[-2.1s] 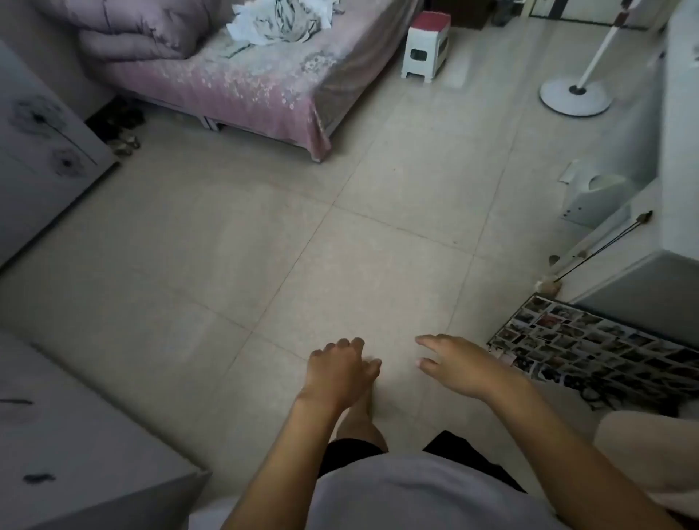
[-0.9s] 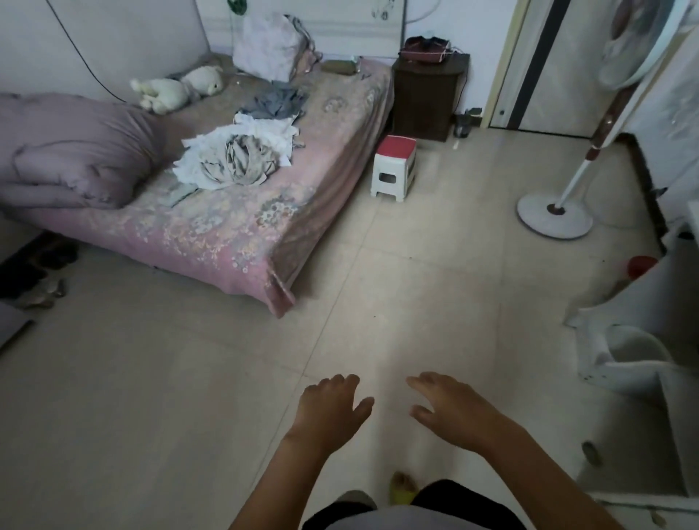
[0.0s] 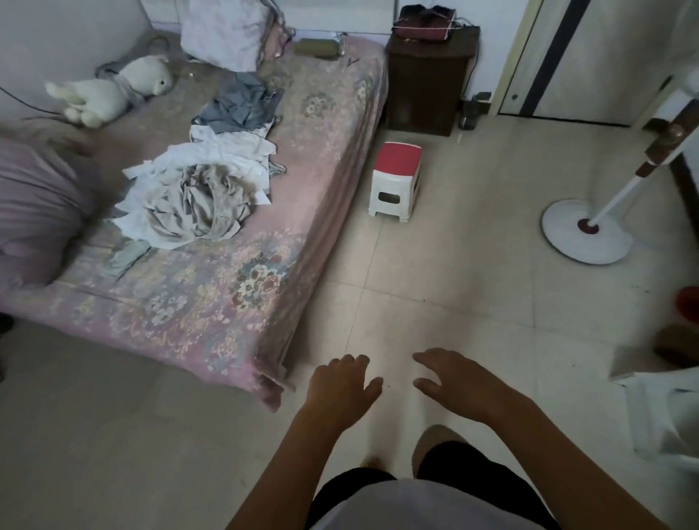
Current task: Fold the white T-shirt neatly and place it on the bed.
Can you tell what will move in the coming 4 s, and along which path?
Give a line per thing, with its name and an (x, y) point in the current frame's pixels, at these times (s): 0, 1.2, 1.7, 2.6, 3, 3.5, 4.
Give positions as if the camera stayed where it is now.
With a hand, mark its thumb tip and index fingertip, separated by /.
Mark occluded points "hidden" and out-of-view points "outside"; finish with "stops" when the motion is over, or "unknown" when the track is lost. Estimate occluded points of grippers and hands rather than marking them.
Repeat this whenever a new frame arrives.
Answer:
left hand: (383, 378)/(368, 359) (415, 122)/(403, 127) (400, 75)/(389, 82) (356, 40)/(345, 64) (323, 51)/(313, 58) (319, 49)/(309, 56) (303, 87)/(290, 93)
right hand: (411, 380)/(408, 349) (424, 114)/(419, 112) (417, 65)/(411, 67) (361, 44)/(352, 50) (330, 40)/(321, 45) (325, 32)/(315, 39) (309, 80)/(299, 83)

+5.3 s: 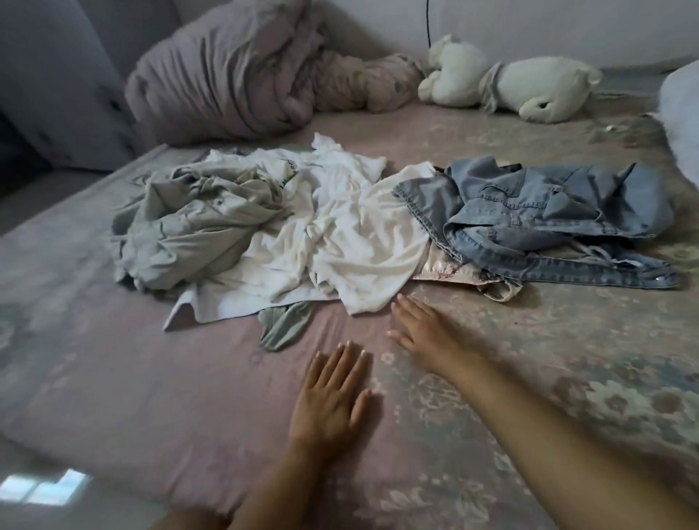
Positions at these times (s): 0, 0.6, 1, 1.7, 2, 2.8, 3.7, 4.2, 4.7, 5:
white V-neck T-shirt: (369, 243) (386, 253) (445, 310) (453, 307) (460, 353) (510, 314) (531, 367) (496, 364) (507, 367) (522, 348)
left hand: (369, 386)/(365, 360) (359, 382)/(351, 356) (433, 365)/(428, 337) (438, 391)/(421, 388) (470, 477)/(460, 468) (539, 247)/(533, 244) (509, 269)/(470, 302) (426, 345)/(412, 357) (416, 309)/(413, 321) (437, 286)/(450, 272)
right hand: (379, 325)/(390, 297) (470, 326)/(464, 330) (635, 445)/(627, 449) (665, 420)/(658, 416) (686, 475)/(664, 472) outside outside (655, 419)/(646, 397) (682, 340)/(684, 350) outside

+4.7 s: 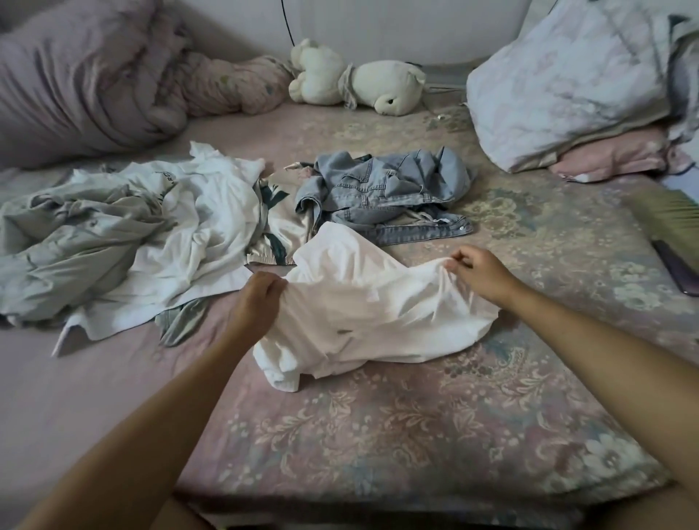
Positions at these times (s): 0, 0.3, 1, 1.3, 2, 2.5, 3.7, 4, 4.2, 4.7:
white V-neck T-shirt: (366, 311) (365, 296) (348, 139) (375, 3) outside outside hidden (382, 268) (374, 271) (365, 278)
left hand: (278, 282)/(280, 292) (275, 260)/(278, 248) outside outside outside outside unknown
right hand: (441, 264)/(445, 271) (465, 216)/(471, 206) outside/(534, 5) outside outside outside unknown

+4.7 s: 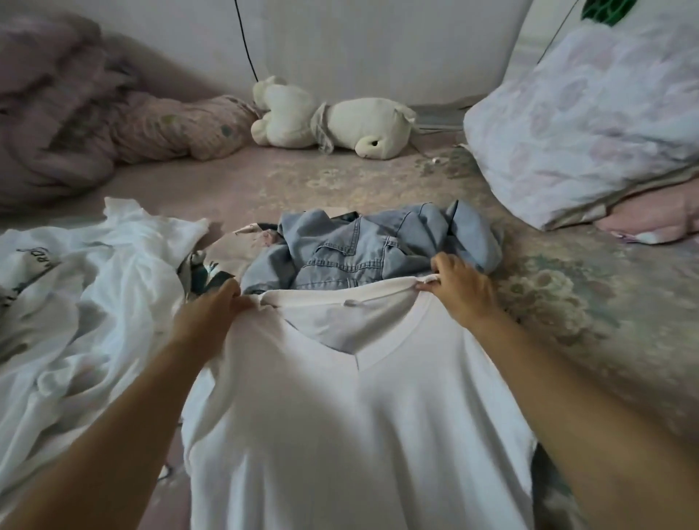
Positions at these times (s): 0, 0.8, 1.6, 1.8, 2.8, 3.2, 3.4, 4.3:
white V-neck T-shirt: (360, 426) (384, 498) (375, 521) outside outside outside outside outside
left hand: (253, 294)/(234, 300) (356, 403)/(338, 362) outside/(426, 481) outside/(413, 500) outside outside outside outside
right hand: (416, 289)/(438, 273) (450, 349)/(446, 320) (570, 369)/(573, 343) (582, 381)/(596, 355) outside outside outside outside

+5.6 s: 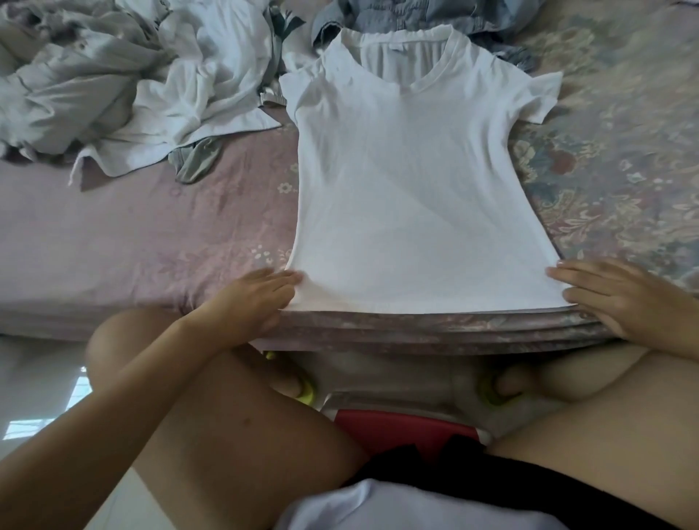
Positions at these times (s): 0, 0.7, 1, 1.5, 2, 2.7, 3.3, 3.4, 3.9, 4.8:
white V-neck T-shirt: (413, 180) (408, 176) (408, 176) (389, 191) (386, 192) (387, 185) (385, 177) (384, 176) (397, 163) (391, 178)
left hand: (278, 309)/(279, 309) (384, 234)/(379, 197) (410, 204)/(399, 173) (456, 153)/(446, 129) (458, 149)/(447, 123) (488, 132)/(472, 113) (545, 99)/(548, 103) (554, 91)/(568, 79) (495, 45)/(499, 53) (409, 67)/(389, 73)
right hand: (578, 299)/(568, 296) (448, 234)/(445, 196) (454, 212)/(456, 181) (563, 90)/(568, 95) (570, 69)/(583, 62) (532, 91)/(543, 99) (550, 84)/(560, 89) (556, 72)/(563, 75) (518, 4)/outside (477, 89)/(472, 89)

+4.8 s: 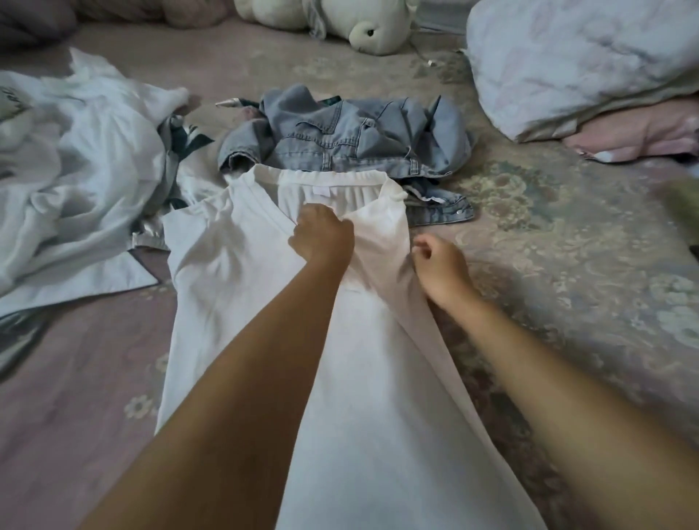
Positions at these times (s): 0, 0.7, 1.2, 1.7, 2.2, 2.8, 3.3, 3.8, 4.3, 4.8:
white V-neck T-shirt: (317, 344) (308, 325) (305, 326) (310, 345) (300, 393) (296, 399) (296, 399) (301, 396) (299, 390) (299, 390)
left hand: (337, 216)/(313, 216) (292, 202)/(293, 201) (313, 218)/(294, 202) (353, 266)/(345, 234) (395, 411)/(384, 397) (395, 399)/(392, 418) (403, 455)/(384, 422) (387, 452)/(407, 437) (398, 482)/(399, 420) outside
right hand: (419, 248)/(412, 243) (407, 163)/(414, 172) (399, 173)/(408, 173) (373, 242)/(380, 220) outside/(465, 500) outside/(411, 516) outside outside outside outside

